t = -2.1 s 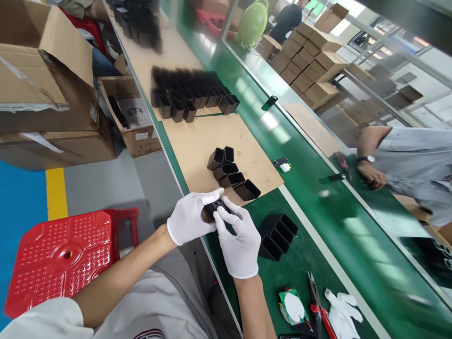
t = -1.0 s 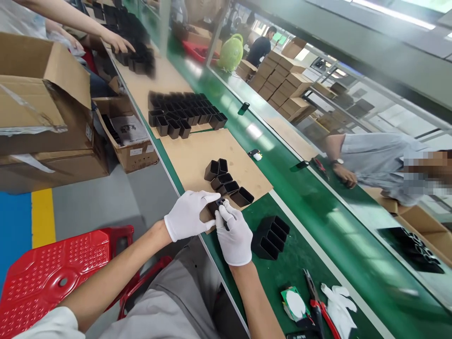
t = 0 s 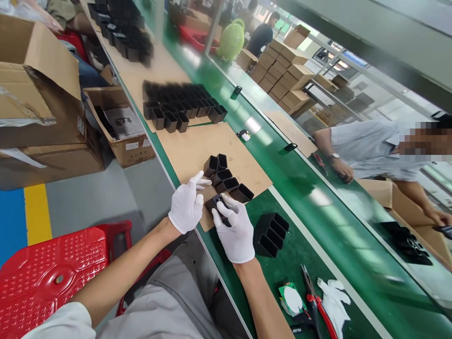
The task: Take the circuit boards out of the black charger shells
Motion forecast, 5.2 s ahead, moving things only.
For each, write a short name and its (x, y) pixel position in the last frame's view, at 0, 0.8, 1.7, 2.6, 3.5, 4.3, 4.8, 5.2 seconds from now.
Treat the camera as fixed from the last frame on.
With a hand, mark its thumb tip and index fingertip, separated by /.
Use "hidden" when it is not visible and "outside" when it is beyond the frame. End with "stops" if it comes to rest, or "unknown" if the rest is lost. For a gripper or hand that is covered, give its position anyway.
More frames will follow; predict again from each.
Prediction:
black charger shell with circuit board: (215, 206) (219, 201) (231, 196) (232, 204) (414, 298) (406, 291) (437, 301) (437, 301)
left hand: (201, 193)/(205, 171) (216, 200)/(223, 195) (201, 185)/(209, 175) (201, 187)/(206, 179) (216, 201)/(215, 190) (356, 270)/(349, 257) (351, 260)/(344, 237) (270, 266)/(261, 236)
right hand: (217, 207)/(215, 202) (219, 206)/(218, 197) (227, 205)/(229, 197) (224, 208)/(224, 207) (338, 272)/(323, 256) (380, 262)/(374, 258) outside outside

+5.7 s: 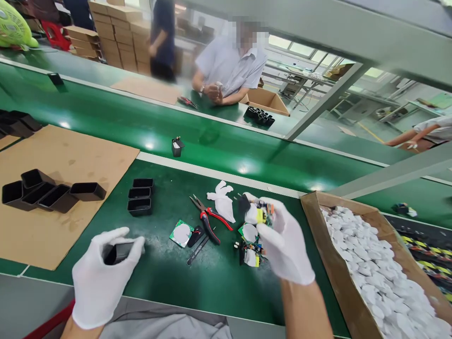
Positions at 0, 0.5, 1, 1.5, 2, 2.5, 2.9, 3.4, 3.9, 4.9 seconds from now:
black charger shell: (119, 252) (136, 245) (139, 248) (149, 257) (153, 270) (152, 273) (151, 273) (151, 273) (152, 273) (155, 274)
green circuit board with black plug: (257, 211) (197, 242) (183, 246) (180, 251) (169, 270) (170, 273) (168, 271) (165, 271) (159, 270) (158, 273)
left hand: (134, 236)/(123, 230) (149, 254)/(146, 218) (136, 279)/(142, 218) (160, 275)/(155, 236) (167, 285)/(161, 241) (168, 283)/(166, 243) (167, 282)/(165, 242) (166, 285)/(164, 243) (168, 284)/(164, 248) (168, 284)/(162, 246)
right hand: (253, 216)/(253, 201) (205, 236)/(190, 239) (189, 250)/(178, 235) (168, 269)/(181, 230) (154, 296)/(169, 248) (163, 284)/(166, 252) (159, 287)/(163, 251) (161, 281)/(160, 251) (147, 290)/(156, 247) (143, 306)/(160, 253)

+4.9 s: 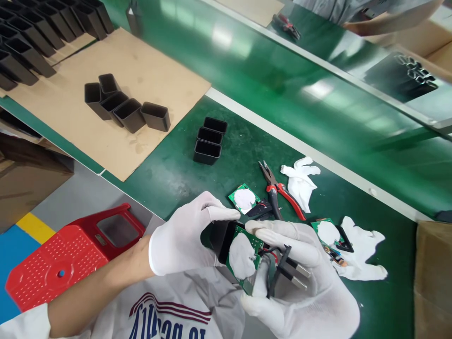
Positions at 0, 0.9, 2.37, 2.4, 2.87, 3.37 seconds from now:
black charger shell: (219, 238) (218, 238) (214, 237) (214, 237) (170, 204) (114, 173)
green circuit board with black plug: (253, 259) (245, 250) (229, 241) (229, 240) (182, 203) (127, 166)
left hand: (227, 252)/(239, 217) (232, 252)/(241, 217) (233, 246)/(236, 218) (232, 243)/(235, 217) (185, 206)/(180, 179) (130, 169)/(107, 148)
right hand: (226, 284)/(259, 235) (220, 275)/(250, 227) (223, 243)/(234, 213) (227, 239)/(233, 212) (181, 235)/(167, 229) (129, 196)/(112, 178)

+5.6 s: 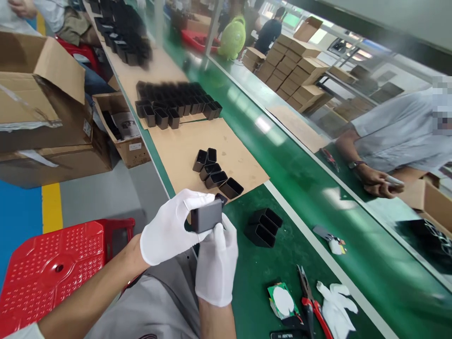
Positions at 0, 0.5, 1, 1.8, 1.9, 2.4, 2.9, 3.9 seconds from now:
black charger shell: (206, 217) (247, 288) outside (261, 297) stops
green circuit board with black plug: (220, 201) (263, 288) outside outside outside outside outside outside
black charger shell: (261, 235) (261, 235) (261, 235) (261, 235) (261, 235) (253, 240) outside outside
left hand: (207, 222)/(213, 198) (255, 314)/(248, 261) outside (250, 275)/(251, 245) (259, 258)/(249, 227) (257, 252)/(259, 222) outside outside
right hand: (218, 224)/(223, 217) (254, 302)/(256, 262) outside outside outside outside outside outside

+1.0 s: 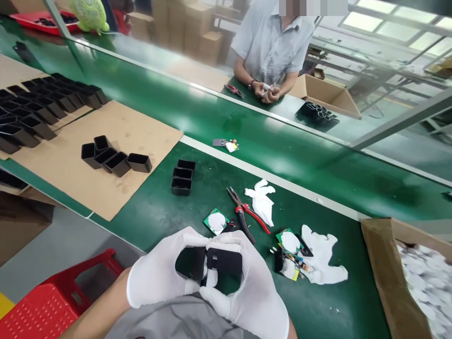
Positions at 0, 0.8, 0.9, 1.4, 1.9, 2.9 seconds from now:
black charger shell: (194, 263) (177, 223) stops
green circuit board with black plug: (218, 265) (264, 239) (264, 240) (270, 249) (294, 266) (261, 277)
black charger shell: (182, 186) (182, 186) (182, 186) (176, 187) (225, 244) (234, 264)
left hand: (202, 278)/(213, 251) (182, 215)/(170, 191) (181, 197)/(157, 179) (182, 194)/(171, 169) (220, 260)/(236, 206) (253, 264)/(247, 243)
right hand: (201, 281)/(204, 252) (263, 246)/(263, 222) (258, 246)/(260, 223) (269, 254)/(262, 224) (299, 282)/(286, 238) (251, 297)/(266, 254)

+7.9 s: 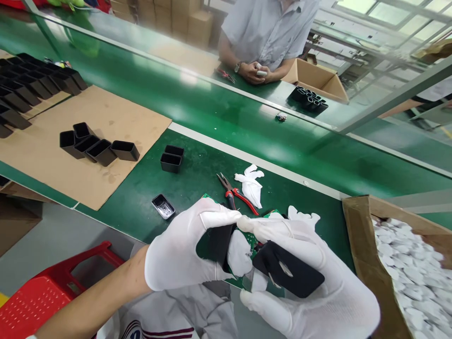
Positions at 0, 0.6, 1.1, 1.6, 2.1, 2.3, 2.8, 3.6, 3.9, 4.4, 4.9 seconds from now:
green circuit board with black plug: (249, 256) (236, 249) (224, 241) (218, 239) (235, 253) (230, 251) (225, 247) (223, 245) (222, 244) (236, 252) (229, 251)
black charger shell: (216, 245) (210, 241) (203, 237) (198, 236) (206, 237) stops
left hand: (240, 270)/(245, 219) (237, 264)/(237, 216) (234, 247)/(229, 214) (227, 254)/(220, 211) (230, 260)/(224, 213) (234, 266)/(228, 214) (235, 259)/(227, 212) (236, 266)/(229, 214) stops
right hand: (231, 273)/(254, 231) (220, 273)/(241, 223) (220, 235)/(226, 215) (192, 262)/(215, 214) (212, 282)/(243, 226) (206, 282)/(234, 227) (206, 269)/(227, 224) (201, 259)/(222, 222) (201, 258)/(220, 221) (214, 283)/(242, 225) (214, 285)/(237, 226)

